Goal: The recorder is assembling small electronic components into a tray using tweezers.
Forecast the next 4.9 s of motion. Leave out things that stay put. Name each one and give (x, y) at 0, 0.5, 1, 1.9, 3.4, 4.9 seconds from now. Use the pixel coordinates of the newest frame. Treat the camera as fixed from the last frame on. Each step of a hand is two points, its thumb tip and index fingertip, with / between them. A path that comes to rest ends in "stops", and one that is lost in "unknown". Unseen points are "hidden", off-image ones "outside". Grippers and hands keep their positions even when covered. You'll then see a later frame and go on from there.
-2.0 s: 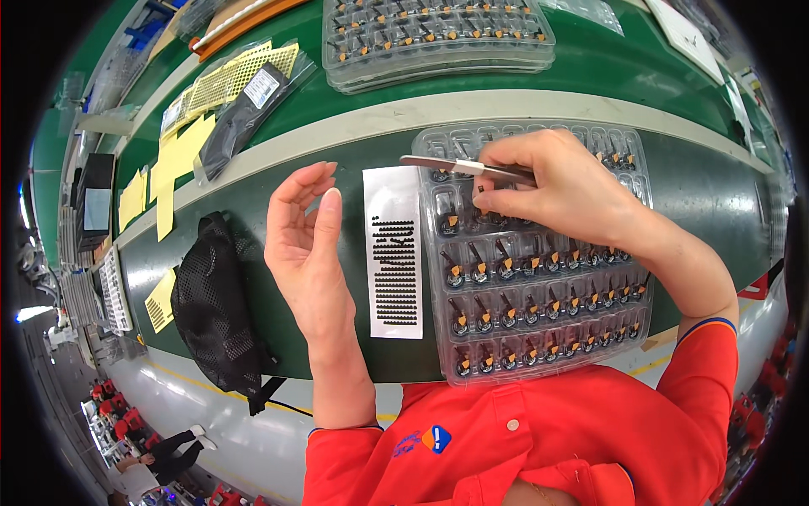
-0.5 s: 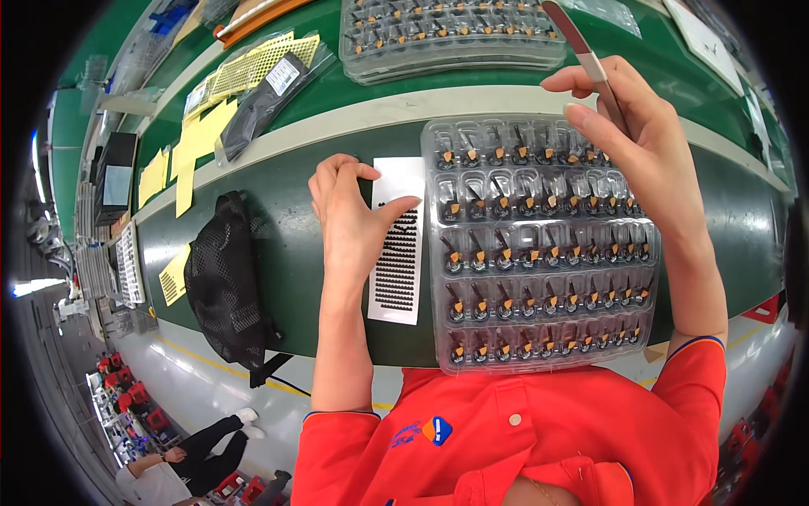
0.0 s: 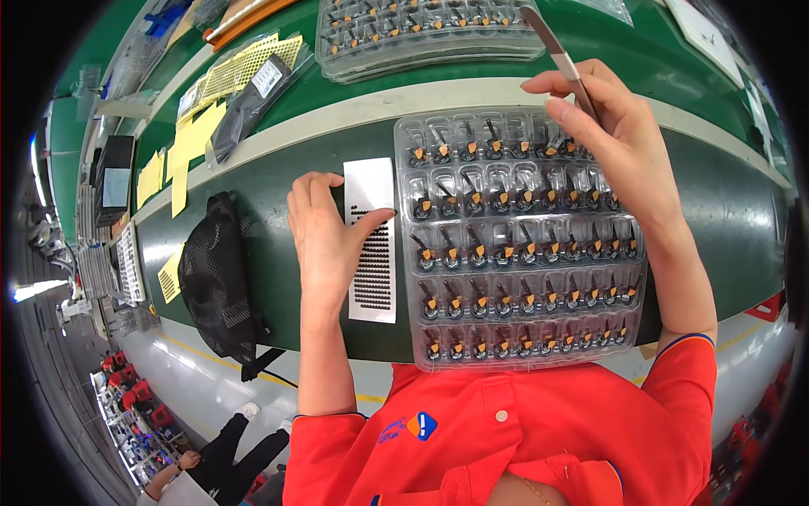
metal tweezers: (568, 68) (550, 79) (553, 70) (563, 85) (759, 311) (553, 144)
white sheet of black adhesive pads: (373, 243) (373, 243) (373, 243) (373, 243) (373, 243) (482, 290)
left hand: (376, 214)/(338, 181) (379, 229)/(332, 198) (376, 240)/(330, 204) (440, 218)/(461, 201) (382, 238)/(334, 202) (356, 266)/(358, 225)
right hand: (556, 108)/(541, 93) (557, 113)/(538, 101) (565, 108)/(548, 93) (561, 119)/(545, 120) (760, 214)/(737, 152) (527, 228)/(517, 206)

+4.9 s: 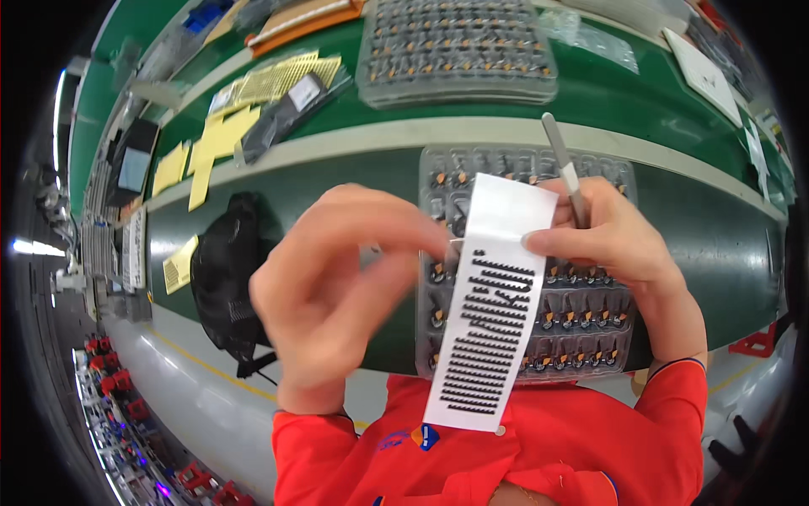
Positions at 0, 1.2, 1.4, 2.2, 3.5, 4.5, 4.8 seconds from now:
metal tweezers: (569, 175) (555, 192) (553, 194) (521, 190) (552, 191) (582, 220) (583, 215)
white sheet of black adhesive pads: (493, 305) (488, 312) (503, 288) (449, 283) (486, 285) (492, 286) (493, 281)
left hand: (413, 239)/(420, 206) (383, 168)/(417, 45) (283, 146)/(219, 94) (341, 402)/(183, 255) (291, 333)/(313, 288) (460, 265)/(470, 252) (457, 263)/(467, 253)
right hand: (542, 243)/(534, 227) (533, 228)/(539, 220) (537, 235)/(540, 224) (530, 240)/(532, 225) (543, 244)/(549, 235) (553, 240)/(531, 231) (559, 225)/(537, 222)

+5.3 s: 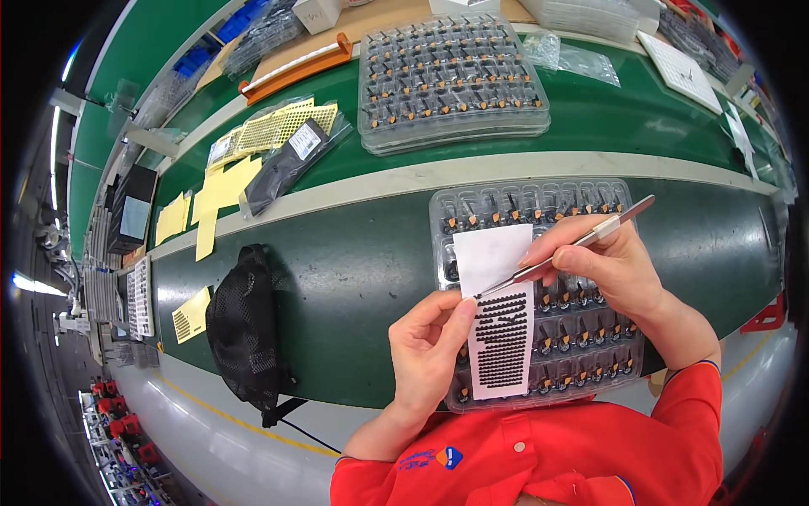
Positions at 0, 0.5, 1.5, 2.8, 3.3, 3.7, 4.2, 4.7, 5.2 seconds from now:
metal tweezers: (574, 245) (574, 238) (578, 226) hidden (578, 237) stops
white sheet of black adhesive pads: (499, 315) (500, 317) (397, 315) stops
tiny black adhesive pad: (479, 296) (486, 300) (502, 265) hidden (504, 270) (503, 270) (502, 271) hidden hidden
left hand: (468, 305)/(476, 296) (469, 306)/(477, 300) (363, 299)/(377, 300) (372, 301)/(384, 304) (372, 301)/(383, 304) (372, 301)/(384, 304) (373, 303)/(384, 305) (371, 301)/(382, 303) (371, 297)/(384, 301)
right hand: (555, 255)/(534, 258) (559, 239)/(540, 254) (559, 223)/(545, 233) unknown

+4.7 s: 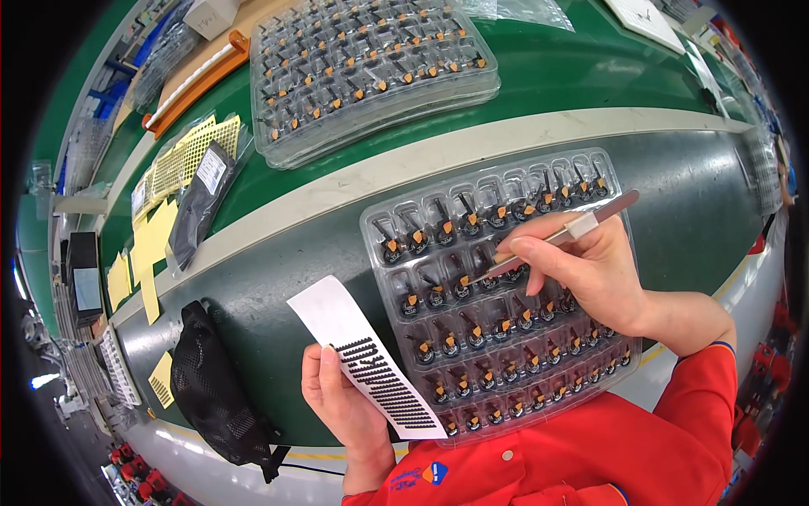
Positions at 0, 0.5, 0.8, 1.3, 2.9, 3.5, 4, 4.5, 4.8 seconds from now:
metal tweezers: (560, 235) (557, 230) (553, 229) (552, 230) (556, 235) (556, 236) (554, 238) (555, 246) (561, 286)
right hand: (525, 246)/(510, 248) (523, 239)/(507, 241) (521, 236)/(506, 241) (521, 238)/(505, 241) (525, 246)/(508, 249) (522, 251)/(504, 250) (521, 255)/(504, 251) (520, 263)/(505, 256) (519, 289)/(505, 278)

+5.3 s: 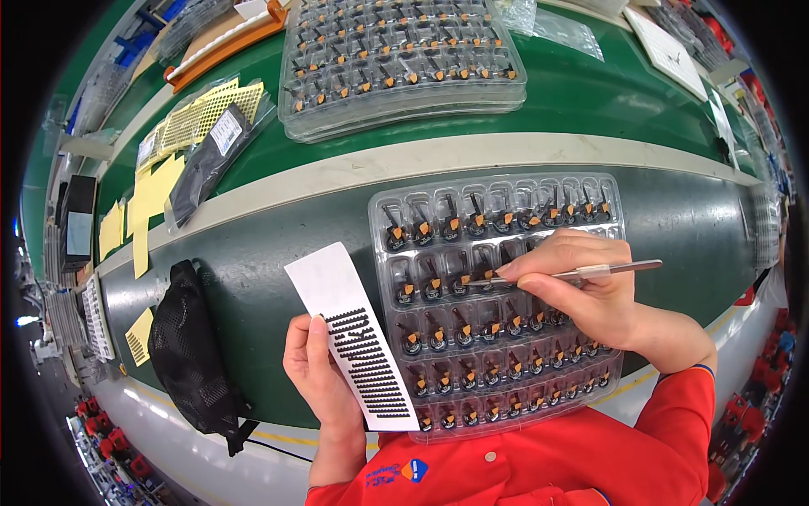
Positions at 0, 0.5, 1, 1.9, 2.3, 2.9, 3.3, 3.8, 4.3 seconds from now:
metal tweezers: (568, 275) (559, 273) (627, 191) (563, 294) (553, 290) (568, 255) (582, 212) (566, 212) (571, 210)
white sheet of black adhesive pads: (353, 338) (351, 339) (354, 356) (451, 351) (452, 351) (437, 347) (342, 335) (359, 329) (371, 339)
tiny black adhesive pad: hidden hidden hidden (425, 332) (425, 332) (461, 320) (499, 279) (489, 281) (486, 278)
left hand: (313, 321)/(328, 326) (313, 319)/(328, 326) (307, 347)/(318, 348) (410, 340)/(426, 336) (411, 339)/(429, 339) (388, 336)/(406, 335) (297, 320)/(322, 323) (317, 309)/(340, 315) (324, 314)/(351, 312)
right hand: (528, 282)/(519, 276) (520, 282)/(510, 276) (643, 169)/(611, 172) (532, 319)/(517, 303) (525, 312)/(510, 300) (561, 255)/(547, 257) (566, 224)/(561, 224) (545, 229)/(541, 228) (559, 217)/(551, 217)

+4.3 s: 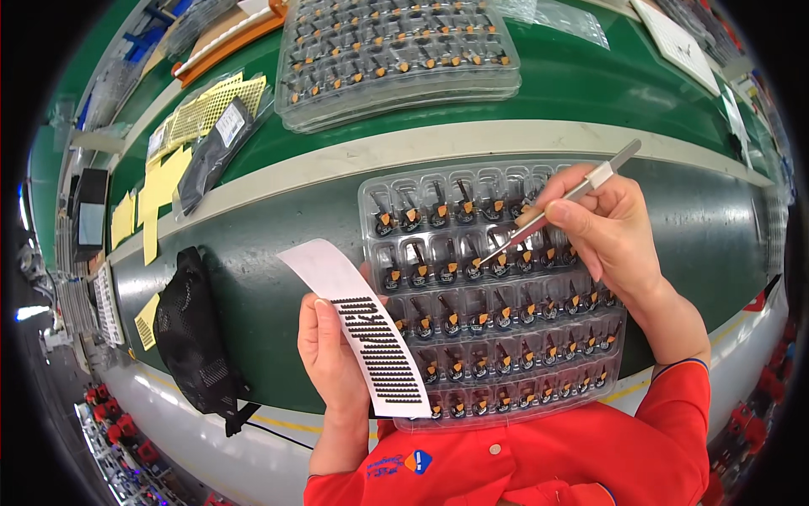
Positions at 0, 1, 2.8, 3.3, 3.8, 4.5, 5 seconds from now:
metal tweezers: (566, 199) (567, 220) (555, 200) (555, 201) (555, 201) (558, 209) (564, 203)
white sheet of black adhesive pads: (362, 325) (356, 312) stops
right hand: (552, 206)/(545, 206) (542, 234)/(538, 234) (534, 216)/(532, 215) (532, 217)/(530, 216) (532, 219)/(530, 218) (533, 228)/(533, 224) (538, 221)/(536, 218)

